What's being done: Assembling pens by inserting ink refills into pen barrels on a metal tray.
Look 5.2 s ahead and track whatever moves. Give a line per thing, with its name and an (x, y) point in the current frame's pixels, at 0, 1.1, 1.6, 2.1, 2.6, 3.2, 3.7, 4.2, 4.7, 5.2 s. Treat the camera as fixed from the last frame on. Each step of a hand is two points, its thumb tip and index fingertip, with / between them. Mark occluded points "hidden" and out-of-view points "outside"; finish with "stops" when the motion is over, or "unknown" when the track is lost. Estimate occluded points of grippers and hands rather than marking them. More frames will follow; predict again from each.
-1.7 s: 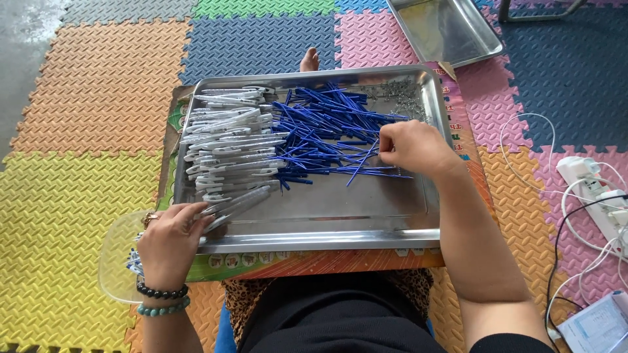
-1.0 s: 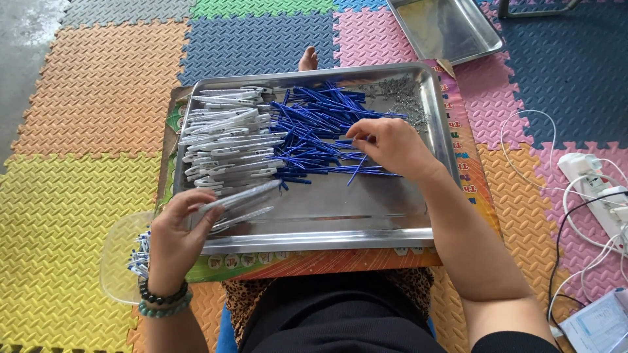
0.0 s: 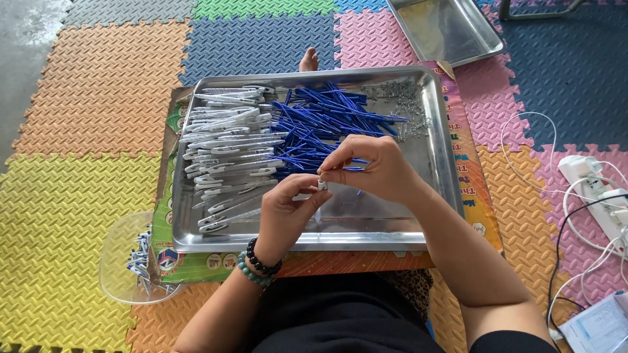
clear pen barrel with white clip: (322, 196) (312, 200) (322, 202) (326, 202) (321, 200) (307, 193) (297, 193) (300, 194) (309, 196) (311, 198)
blue ink refill: hidden (365, 183) (356, 133) (346, 141) (320, 209) hidden hidden hidden hidden hidden
blue pen plunger: hidden hidden hidden hidden hidden hidden hidden hidden (326, 146) (325, 161)
left hand: (328, 193)/(324, 180) (311, 190)/(308, 166) (322, 202)/(327, 181) (324, 204)/(331, 181) (320, 202)/(326, 179) (304, 193)/(304, 169) (294, 189)/(285, 163) (296, 192)/(288, 164) (307, 197)/(303, 170) (310, 201)/(310, 171)
right hand: (325, 177)/(324, 168) (369, 189)/(369, 183) (366, 118)/(367, 104) (356, 128)/(355, 112) (356, 126)/(353, 119) (358, 142)/(358, 137) (355, 140)/(353, 138) (355, 142)/(355, 139) (339, 150)/(337, 144) (338, 156)/(331, 154)

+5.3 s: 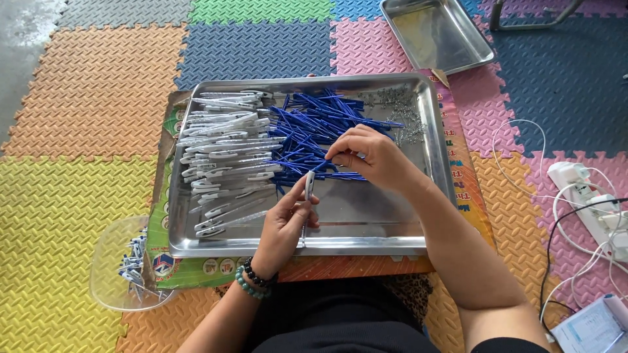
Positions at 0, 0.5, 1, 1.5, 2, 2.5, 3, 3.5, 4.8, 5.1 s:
clear pen barrel with white clip: (307, 202) (311, 200) (313, 198) (311, 198) (310, 200) (272, 189) (107, 257) hidden hidden hidden
left hand: (306, 204)/(307, 174) (308, 208)/(314, 177) (311, 208)/(317, 185) (309, 205)/(314, 184) (308, 205)/(314, 184) (272, 207)/(273, 185) (114, 268)/(109, 262) (122, 220)/(114, 214) (262, 211)/(266, 197) (277, 204)/(257, 175)
right hand: (334, 158)/(328, 157) (328, 158)/(327, 150) (331, 154)/(329, 146) (326, 160)/(318, 159) (322, 165)/(317, 166) (342, 138)/(340, 135) (357, 135)/(356, 134) (357, 133)/(355, 131) (389, 177)/(393, 169) (382, 165)/(386, 161)

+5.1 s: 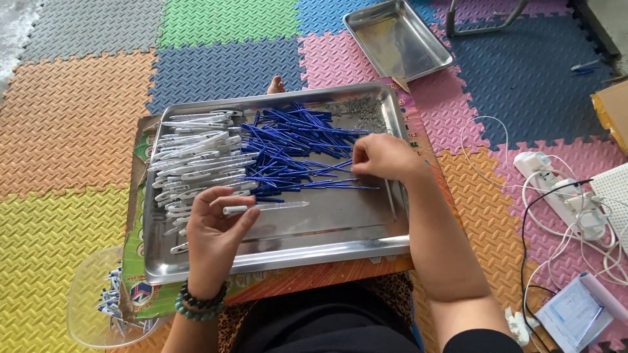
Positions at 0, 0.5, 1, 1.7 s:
clear pen barrel with white clip: (265, 207) (278, 216) (290, 214) (297, 211)
left hand: (255, 217)/(232, 190) (274, 206)/(270, 187) (297, 218)/(286, 188) (304, 225)/(297, 189)
right hand: (357, 172)/(360, 167) (342, 168)/(339, 158) (330, 171)/(333, 164) (299, 179)/(304, 170)

